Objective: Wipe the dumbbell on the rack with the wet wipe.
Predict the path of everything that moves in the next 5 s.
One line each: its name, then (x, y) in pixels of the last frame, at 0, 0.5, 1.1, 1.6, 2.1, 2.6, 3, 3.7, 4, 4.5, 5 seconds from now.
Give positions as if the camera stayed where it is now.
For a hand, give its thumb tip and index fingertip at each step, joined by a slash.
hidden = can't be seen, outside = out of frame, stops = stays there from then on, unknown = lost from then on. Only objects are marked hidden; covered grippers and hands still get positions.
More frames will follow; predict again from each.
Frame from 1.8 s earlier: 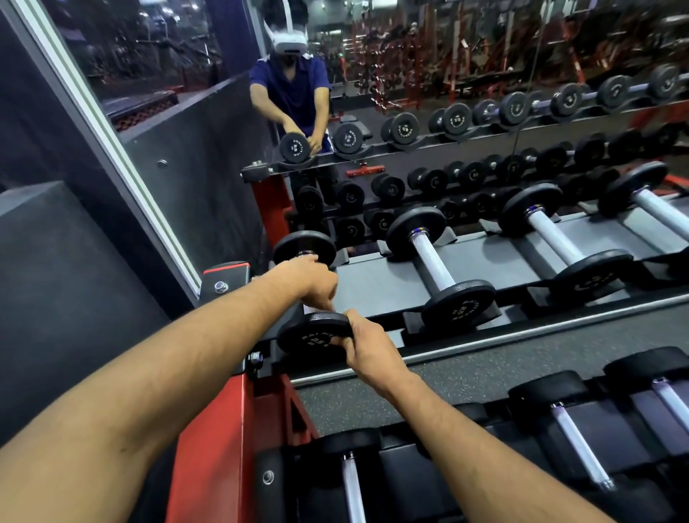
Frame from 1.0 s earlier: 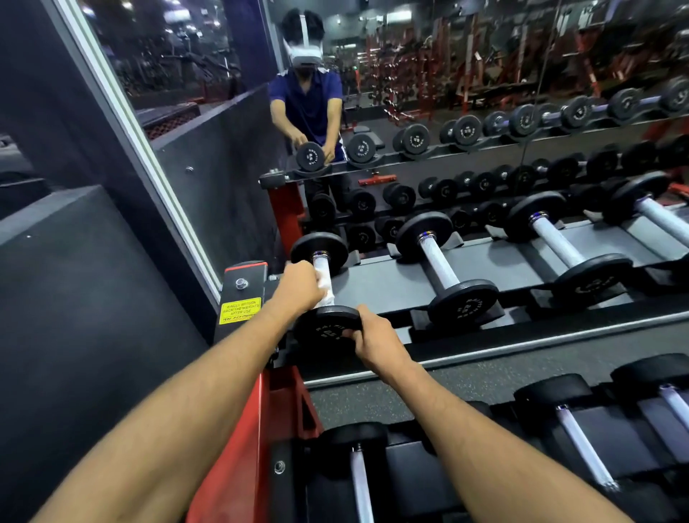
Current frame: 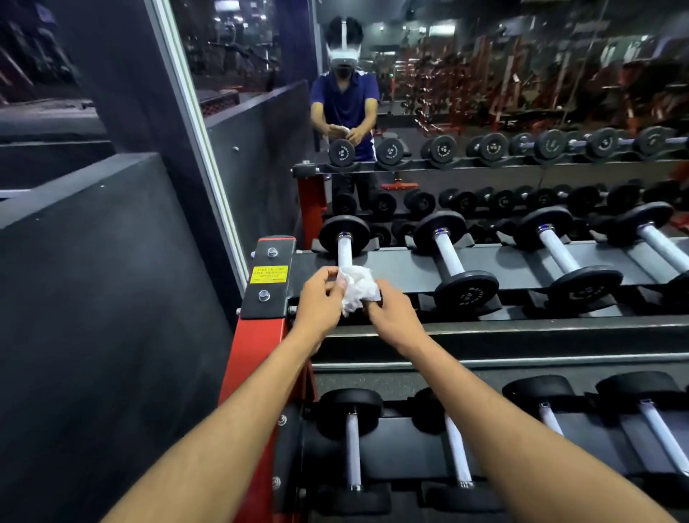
white wet wipe: (357, 288) (359, 358) (355, 448) (360, 402) (353, 444) (349, 443) (347, 435) (347, 453) (348, 463) (353, 465) (352, 467)
left hand: (342, 278)/(347, 276) (347, 360)/(355, 359) (351, 457)/(353, 454) (323, 472)/(327, 462) (320, 469)/(323, 463) (320, 476)/(322, 468) stops
right hand: (368, 298)/(362, 294) (356, 353)/(356, 357) (351, 444)/(352, 440) (371, 416)/(362, 409) (355, 470)/(355, 454) (357, 443)/(348, 439) (354, 450)/(347, 447) (354, 469)/(347, 462) (356, 470)/(351, 475) (358, 467)/(358, 465) (359, 470)/(353, 466)

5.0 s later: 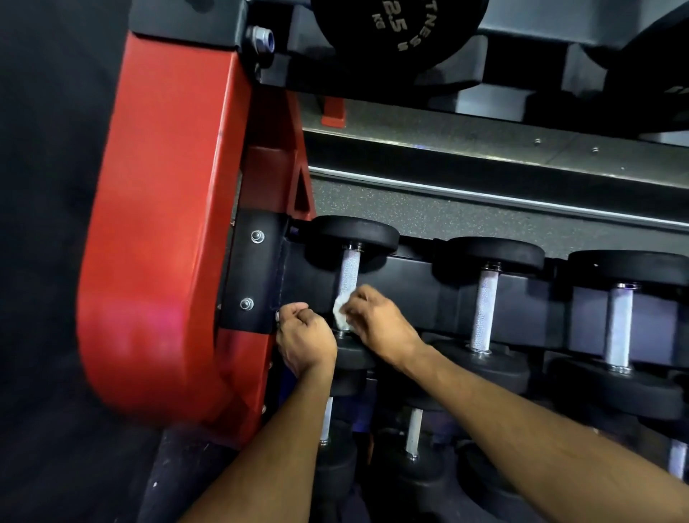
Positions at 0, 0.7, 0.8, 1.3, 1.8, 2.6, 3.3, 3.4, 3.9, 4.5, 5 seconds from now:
white wet wipe: (342, 311) (352, 273) (351, 271) (360, 283) (345, 302) (341, 285) (342, 268) (337, 269) (328, 299) (340, 317) (440, 292)
left hand: (303, 315)/(305, 304) (303, 315)/(307, 305) (302, 315)/(307, 305) (304, 315)/(307, 303) (303, 314)/(307, 304) (303, 315)/(306, 303) (300, 317)/(303, 305) (299, 316)/(302, 304) (295, 318)/(297, 304) (299, 316)/(302, 303) (389, 306)/(389, 293)
right hand: (351, 316)/(343, 310) (359, 275)/(357, 270) (360, 272)/(359, 266) (366, 280)/(360, 285) (362, 303)/(350, 303) (355, 278)/(340, 283) (351, 296)/(344, 283) (343, 284)/(341, 275) (336, 303)/(334, 295) (357, 323)/(344, 323) (454, 293)/(443, 291)

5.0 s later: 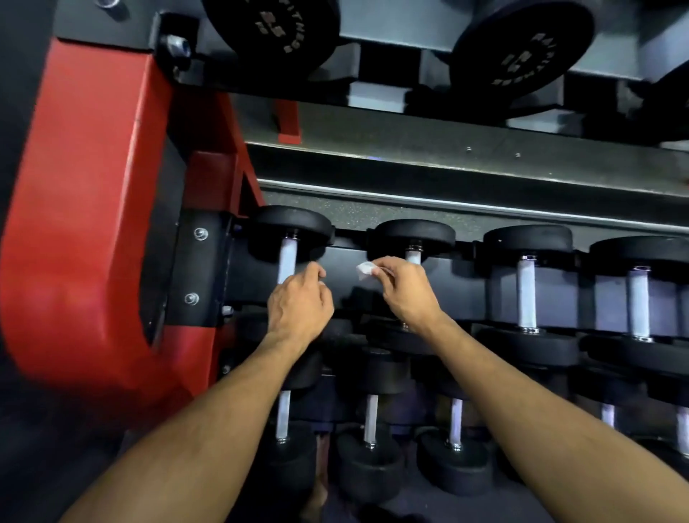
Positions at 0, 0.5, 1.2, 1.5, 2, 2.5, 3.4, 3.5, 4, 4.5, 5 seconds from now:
white wet wipe: (366, 270) (401, 284) (397, 297) (403, 271) (400, 301) (400, 305) (403, 282) (406, 265) (412, 268) (418, 271) (416, 272)
left hand: (320, 284)/(320, 273) (321, 299)/(312, 300) (318, 303)/(310, 306) stops
right hand: (377, 268)/(369, 268) (406, 303)/(398, 296) (404, 314)/(400, 314) (413, 287)/(404, 283) (405, 319)/(401, 320) (414, 317)/(403, 316) (412, 294)/(406, 292) (413, 277)/(412, 271) (409, 271)/(419, 266) (409, 269)/(423, 268) (417, 257)/(410, 279)

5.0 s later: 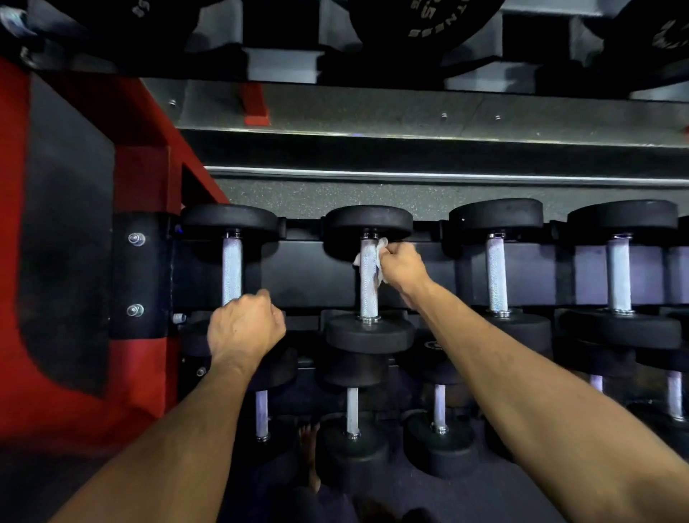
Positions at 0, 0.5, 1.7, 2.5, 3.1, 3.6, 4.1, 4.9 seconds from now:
white wet wipe: (376, 261) (359, 280) (379, 293) (357, 286) (438, 292) (498, 248) (484, 250) (484, 263)
left hand: (268, 307)/(260, 313) (268, 307)/(260, 314) (268, 307)/(260, 316) (267, 310)/(260, 317) (342, 295)/(331, 304) (408, 299)/(396, 308) (408, 295)/(393, 312) (413, 291)/(389, 309)
right hand: (375, 245)/(369, 269) (372, 259)/(360, 270) (383, 284)/(381, 296) (366, 300)/(364, 304) (431, 283)/(429, 284) (503, 249)/(493, 247) (503, 271)/(486, 261) (489, 285)/(486, 283)

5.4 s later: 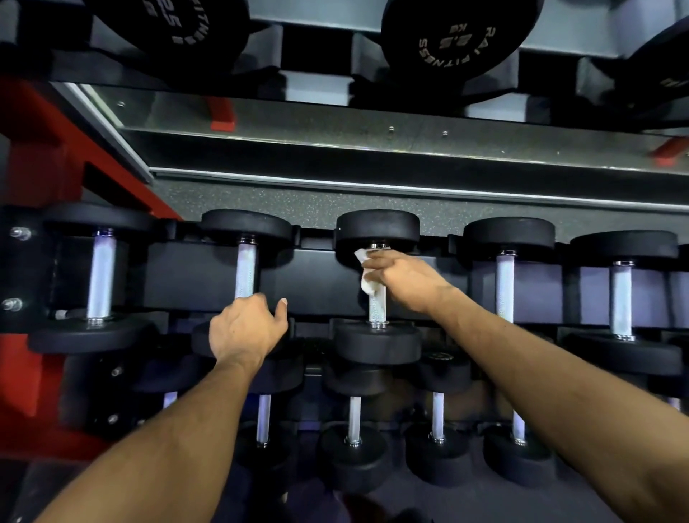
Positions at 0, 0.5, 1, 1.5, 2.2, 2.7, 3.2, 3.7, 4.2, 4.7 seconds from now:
white wet wipe: (368, 271) (370, 274) (366, 304) (371, 312) (378, 274) (384, 274) (382, 267) (367, 282) (368, 293) (366, 303)
right hand: (382, 281)/(366, 276) (381, 291)/(371, 289) (379, 306)/(371, 302) (386, 314)/(377, 311) (380, 275)/(385, 275) (394, 268)/(390, 282) (383, 268)/(372, 274) (380, 262)/(366, 274) (383, 272)/(364, 279) (387, 269)/(364, 293)

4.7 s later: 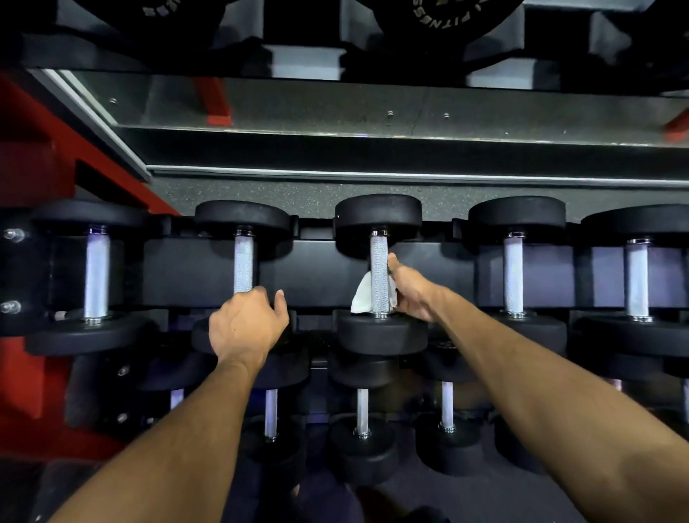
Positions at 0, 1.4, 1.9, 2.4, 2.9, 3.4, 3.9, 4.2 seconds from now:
white wet wipe: (369, 293) (363, 267) (366, 277) (369, 286) (371, 296) (371, 276) (385, 277) (379, 290)
right hand: (389, 257)/(366, 283) (379, 280)/(375, 282) (369, 300)/(370, 299) (372, 299)/(373, 300) (387, 308)/(380, 309) (383, 283)/(378, 278) (391, 273)/(382, 279) (382, 286)/(371, 290)

